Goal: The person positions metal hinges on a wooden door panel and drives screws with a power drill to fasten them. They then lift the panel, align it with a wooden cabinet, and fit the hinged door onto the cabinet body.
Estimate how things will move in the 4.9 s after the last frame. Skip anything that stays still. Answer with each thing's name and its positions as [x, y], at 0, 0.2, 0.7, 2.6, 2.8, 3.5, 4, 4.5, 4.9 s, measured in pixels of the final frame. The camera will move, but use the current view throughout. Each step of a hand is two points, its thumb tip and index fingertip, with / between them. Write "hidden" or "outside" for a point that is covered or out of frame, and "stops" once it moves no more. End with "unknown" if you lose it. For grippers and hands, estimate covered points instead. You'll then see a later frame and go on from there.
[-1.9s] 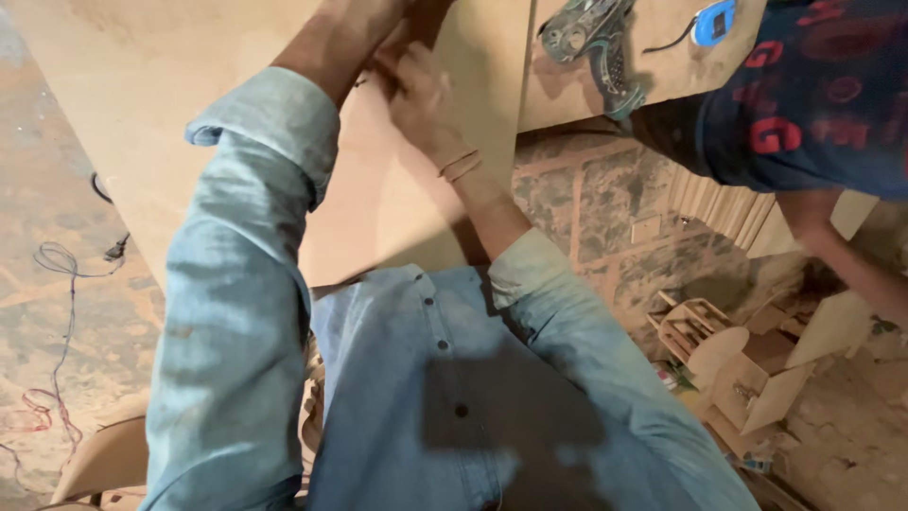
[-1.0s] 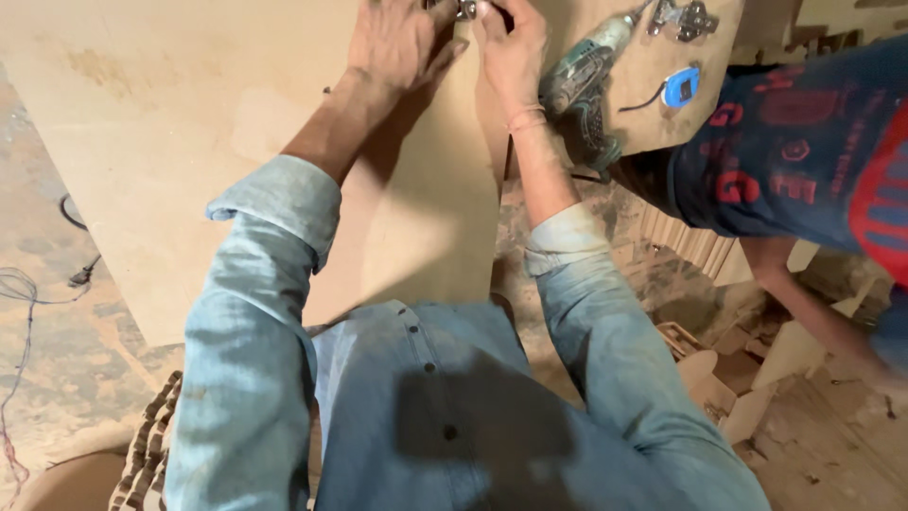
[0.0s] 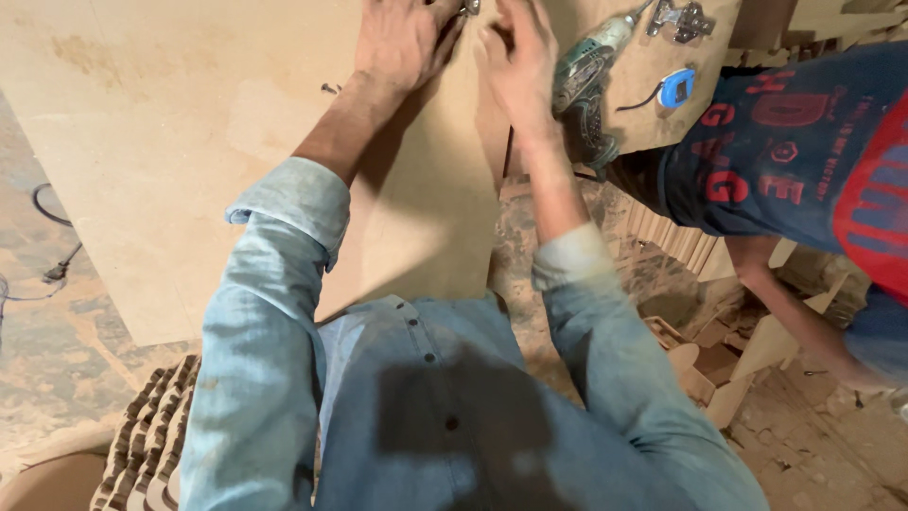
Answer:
teal corded power drill: [586, 71] [586, 71] [586, 71] [586, 71] [586, 71] [573, 84] [600, 99] [581, 52] [554, 11]
metal cabinet hinge: [468, 6] [464, 3] hidden outside outside outside outside stops
left hand: [460, 22]/outside [459, 22]/[453, 5] [457, 23]/[452, 3] [443, 34]/[443, 9] [442, 34]/[441, 9] [446, 34]/[444, 7] [453, 38]/[444, 6] stops
right hand: [488, 31]/[502, 4] [529, 75]/[536, 54] [469, 16]/outside unknown

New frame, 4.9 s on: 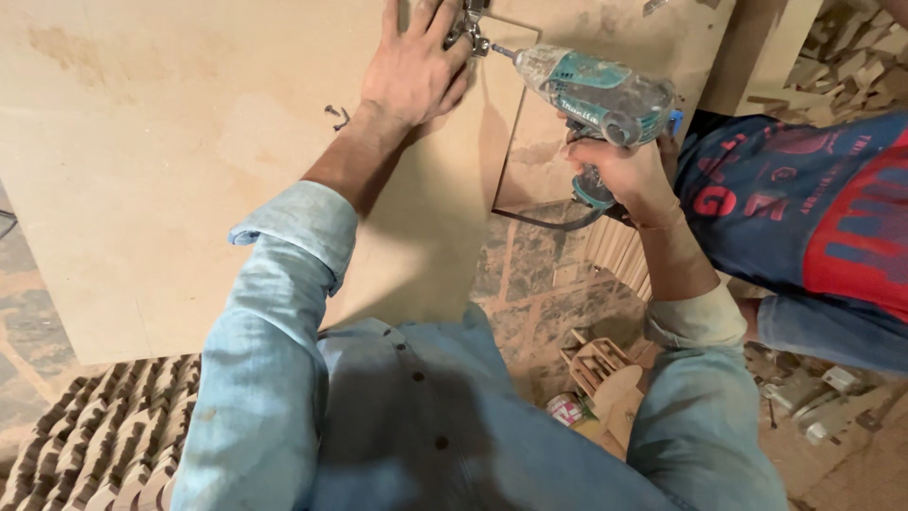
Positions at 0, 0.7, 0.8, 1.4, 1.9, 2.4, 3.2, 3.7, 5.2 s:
teal corded power drill: [596, 97] [588, 92] [587, 92] [572, 76] [567, 59] [568, 60] [561, 52] [557, 35] [555, 45]
left hand: [467, 75]/[459, 43] [469, 73]/[459, 42] [467, 76]/[458, 44] [467, 75]/[459, 45] [466, 76]/[462, 39] [466, 77]/[460, 47] [469, 57]/[457, 46] [461, 45]/[454, 37] [465, 48]/[457, 40]
right hand: [570, 151]/[564, 118] [569, 147]/[561, 119] [567, 144]/[565, 131] [564, 110]/[557, 74] [566, 103]/[561, 74] [570, 103]/[565, 79] [563, 96]/[553, 69] [559, 85]/[554, 59] [546, 96]/[550, 47]

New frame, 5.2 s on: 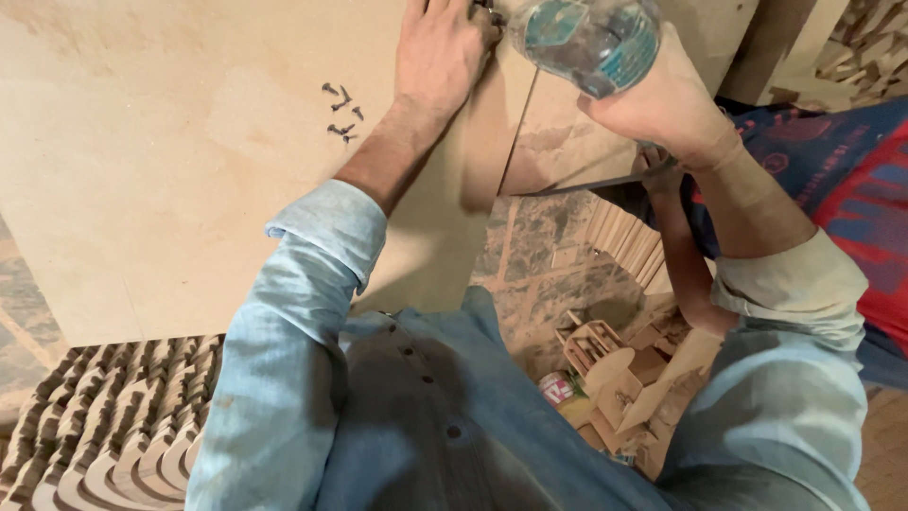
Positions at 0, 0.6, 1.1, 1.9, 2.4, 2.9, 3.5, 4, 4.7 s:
teal corded power drill: [587, 40] [589, 31] [583, 37] [624, 167] [525, 243] [508, 256] [505, 245] [507, 245] [543, 243]
metal cabinet hinge: [491, 13] [491, 4] [489, 9] outside stops
left hand: [488, 36]/[480, 27] [488, 32]/[484, 24] [488, 33]/[479, 25] [373, 124]/[374, 80] [330, 93]/[327, 81] [319, 83]/[313, 79] [319, 94]/[328, 68] [303, 63]/[304, 57] [431, 146]/[431, 154]
right hand: [574, 93]/[581, 42] [577, 88]/[584, 36] [577, 90]/[588, 27] [587, 208]/[603, 175] [506, 274]/[515, 251] [490, 287]/[505, 257] [488, 278]/[494, 257] [490, 278]/[497, 257] [512, 277]/[520, 255]

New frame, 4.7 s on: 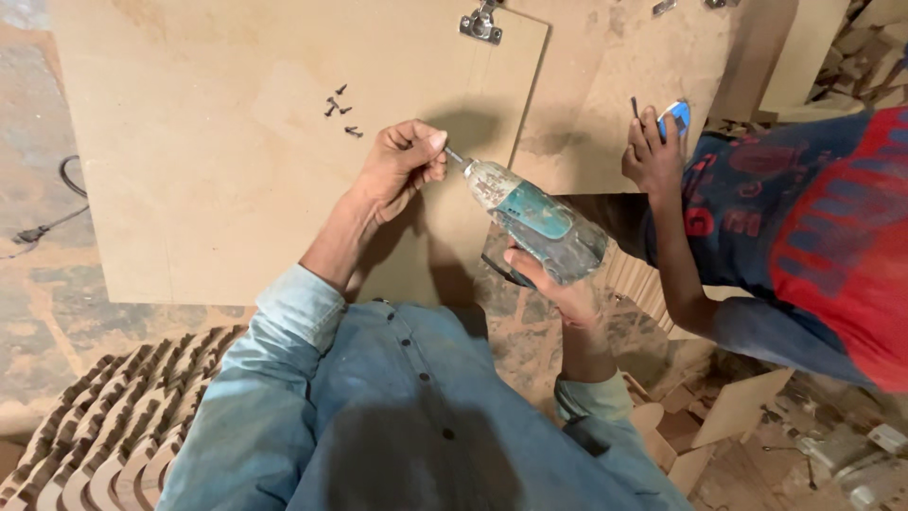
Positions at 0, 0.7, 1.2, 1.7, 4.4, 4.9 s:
teal corded power drill: [536, 224] [569, 89] [563, 68] [559, 58] [591, 98] [592, 97]
small black screw: [444, 148] [489, 29] [479, 33] [479, 30] hidden hidden
left hand: [438, 138]/[438, 145] [483, 42]/[500, 32] [477, 39]/[491, 31] [477, 39]/[491, 29] unknown
right hand: [508, 256]/[516, 235] [542, 139]/[547, 123] [533, 116]/[531, 87] [536, 110]/[531, 83] [529, 76]/[548, 84] [530, 75]/[547, 81]

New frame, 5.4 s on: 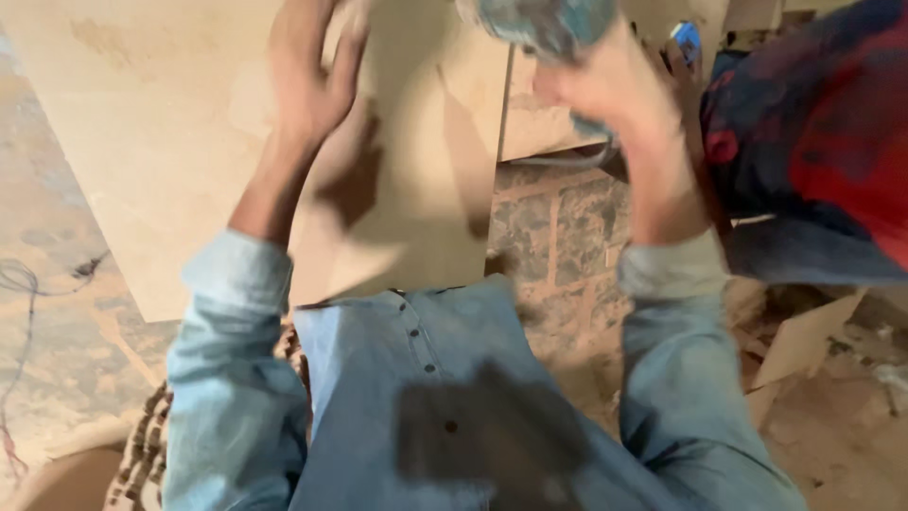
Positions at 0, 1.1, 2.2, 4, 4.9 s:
teal corded power drill: [546, 21] [513, 287] [506, 268] [339, 315] [223, 298]
right hand: [541, 82]/[561, 45] [489, 313]/[495, 299] [488, 299]/[492, 285] [323, 342]/[326, 322] [184, 330]/[208, 316]

